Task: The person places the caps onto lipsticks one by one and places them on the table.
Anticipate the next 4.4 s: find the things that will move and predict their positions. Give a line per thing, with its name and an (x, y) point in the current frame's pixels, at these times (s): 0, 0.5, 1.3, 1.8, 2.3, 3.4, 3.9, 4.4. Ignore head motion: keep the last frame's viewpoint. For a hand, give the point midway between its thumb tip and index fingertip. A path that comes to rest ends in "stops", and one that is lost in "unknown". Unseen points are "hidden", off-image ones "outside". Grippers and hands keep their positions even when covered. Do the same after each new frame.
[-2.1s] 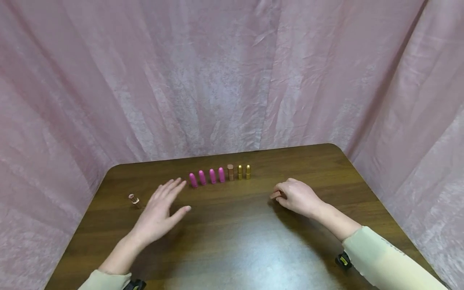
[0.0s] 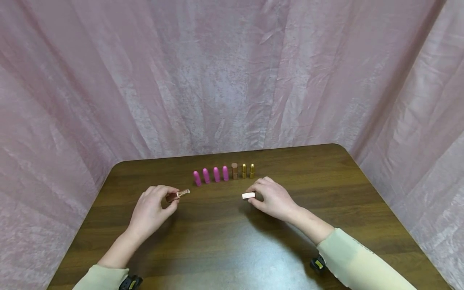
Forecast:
rose-gold lipstick tube: (180, 194) (207, 200) (224, 201) (227, 201) (227, 202) (182, 194) (181, 183) (187, 182)
rose-gold lipstick cap: (249, 195) (250, 196) (244, 198) (239, 199) (239, 200) (184, 188) (181, 175) (186, 175)
left hand: (176, 197) (205, 200) (222, 202) (227, 202) (227, 202) (181, 195) (179, 183) (185, 181)
right hand: (246, 197) (248, 197) (241, 200) (237, 201) (236, 201) (265, 192) (272, 187) (274, 185)

